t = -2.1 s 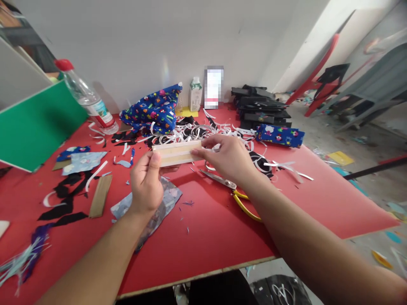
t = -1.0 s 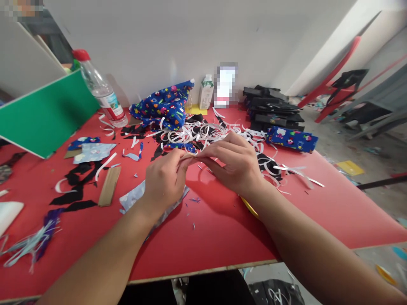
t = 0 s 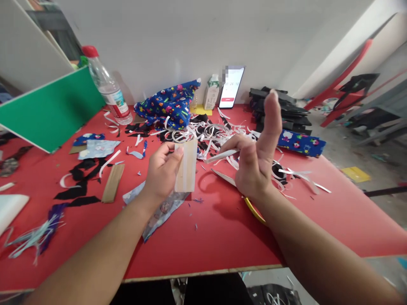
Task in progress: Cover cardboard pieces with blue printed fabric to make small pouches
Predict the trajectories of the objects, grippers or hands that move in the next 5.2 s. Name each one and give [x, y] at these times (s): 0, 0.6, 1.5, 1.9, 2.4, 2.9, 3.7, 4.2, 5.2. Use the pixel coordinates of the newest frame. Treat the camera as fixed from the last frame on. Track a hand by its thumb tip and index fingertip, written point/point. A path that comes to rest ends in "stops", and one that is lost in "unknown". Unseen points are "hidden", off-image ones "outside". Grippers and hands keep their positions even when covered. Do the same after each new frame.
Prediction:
brown cardboard rectangle with tape: [186, 167] [183, 171] [202, 145] [187, 172] [201, 193] stops
left hand: [187, 144]/[183, 151] [184, 146]/[181, 158] [206, 164]/[208, 175] [178, 150]/[178, 171] [189, 163]/[184, 183] [190, 163]/[183, 184] [190, 164]/[184, 185] [191, 165]/[184, 184] [194, 167]/[185, 187]
right hand: [242, 141]/[252, 103] [196, 165]/[194, 159] [199, 155]/[201, 161] [189, 180]/[192, 182] [197, 169]/[194, 169] [196, 169]/[192, 169] [195, 168]/[195, 170] [195, 168]/[196, 170] [199, 166]/[199, 170]

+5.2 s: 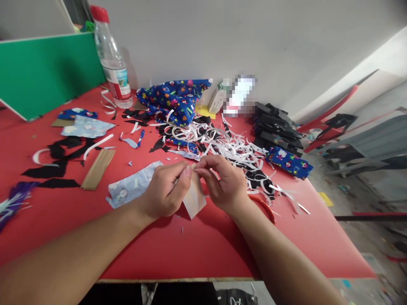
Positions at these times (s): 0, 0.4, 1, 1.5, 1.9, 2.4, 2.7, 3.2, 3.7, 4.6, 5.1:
brown cardboard rectangle with tape: [193, 194] [196, 195] [198, 192] [196, 185] [197, 186] [197, 183] [196, 181] [197, 181] [199, 181] [199, 189] [199, 189]
left hand: [192, 168]/[179, 187] [191, 166]/[179, 185] [190, 164]/[184, 183] [190, 160]/[184, 183] [188, 161]/[182, 183] [189, 163]/[184, 184] [188, 163]/[185, 183] [189, 164]/[187, 182] [191, 169]/[185, 186] stops
right hand: [197, 167]/[196, 171] [199, 167]/[199, 171] [193, 164]/[193, 161] [197, 167]/[190, 166] [194, 167]/[191, 168] [196, 164]/[193, 168] [196, 166]/[192, 166] [195, 166]/[193, 167] [199, 165]/[197, 169] [201, 170]/[194, 173] [197, 170]/[196, 173]

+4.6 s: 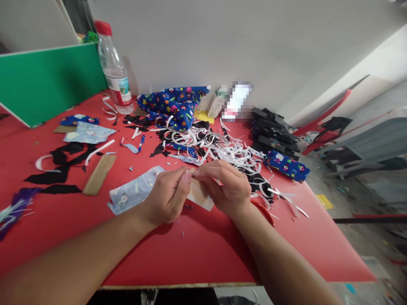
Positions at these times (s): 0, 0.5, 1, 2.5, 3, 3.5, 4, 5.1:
brown cardboard rectangle with tape: [199, 193] [199, 194] [199, 191] [205, 174] [196, 173] [199, 173] [193, 171] [188, 150]
left hand: [190, 173]/[183, 191] [192, 172]/[184, 191] [191, 170]/[185, 189] [197, 172]/[206, 178] [196, 169]/[197, 184] [195, 170]/[197, 185] [194, 166]/[202, 171] [167, 144]/[176, 145]
right hand: [201, 174]/[194, 178] [197, 175]/[196, 178] [198, 173]/[197, 172] [197, 167]/[197, 169] [198, 165]/[199, 169] [196, 166]/[196, 169] [196, 166]/[196, 170] [257, 138]/[251, 145]

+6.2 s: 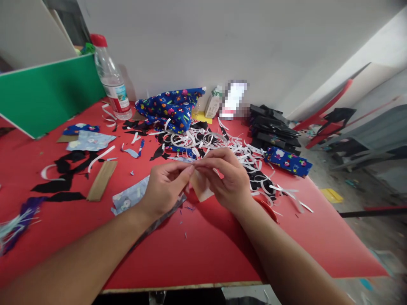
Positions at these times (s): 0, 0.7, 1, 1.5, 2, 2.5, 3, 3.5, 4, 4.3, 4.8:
brown cardboard rectangle with tape: [201, 185] [200, 167] [199, 166] [196, 171] [197, 169] [198, 176] [205, 173] [205, 174] [197, 169] [196, 169] [178, 146]
left hand: [199, 166]/[199, 173] [195, 162]/[198, 175] [195, 162]/[197, 175] [196, 164]/[198, 178] [194, 165]/[201, 176] [198, 172]/[204, 175] [197, 169]/[199, 173] [202, 170]/[200, 175] [199, 166]/[200, 172] [197, 165]/[199, 172] [157, 142]/[160, 149]
right hand: [202, 166]/[194, 166] [198, 168]/[189, 167] [197, 168]/[190, 169] [196, 169]/[191, 170] [198, 166]/[195, 169] [200, 168]/[198, 171] [196, 173]/[196, 160] [200, 169]/[197, 166] [192, 173]/[193, 174] [195, 169]/[194, 171] [259, 140]/[254, 145]

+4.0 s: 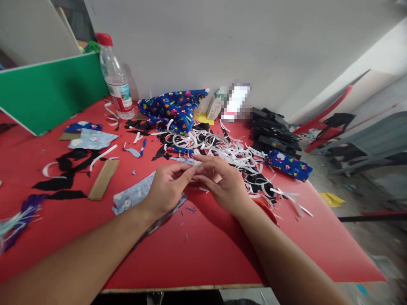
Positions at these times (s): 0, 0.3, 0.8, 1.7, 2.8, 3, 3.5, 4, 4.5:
brown cardboard rectangle with tape: [200, 170] [199, 170] [180, 146] [196, 198] [193, 199] [194, 198] [195, 195] [197, 178] [201, 177]
left hand: [203, 167]/[202, 173] [200, 166]/[202, 173] [161, 142]/[163, 149] [195, 167]/[194, 178] [191, 166]/[190, 178] [193, 167]/[194, 178] [192, 165]/[193, 176] [194, 172]/[198, 169] [195, 171]/[200, 161]
right hand: [195, 174]/[196, 175] [198, 170]/[196, 172] [262, 143]/[257, 147] [196, 174]/[192, 174] [194, 174]/[195, 173] [197, 172]/[196, 175] [201, 171]/[198, 172] [200, 173]/[191, 164] [198, 171]/[191, 162]

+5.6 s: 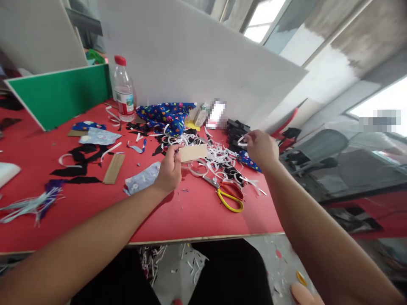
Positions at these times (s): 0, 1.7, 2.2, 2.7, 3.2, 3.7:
brown cardboard rectangle with tape: [193, 152] [211, 160] [212, 169] [214, 180] [168, 184] [182, 188]
light blue printed fabric piece: [144, 180] [144, 180] [144, 180] [175, 203] [168, 207] [168, 207]
right hand: [246, 137]/[245, 140] [204, 171]/[209, 155] [208, 169]/[205, 162] [204, 183]/[207, 162] [161, 194]/[160, 173] [182, 200]/[175, 182]

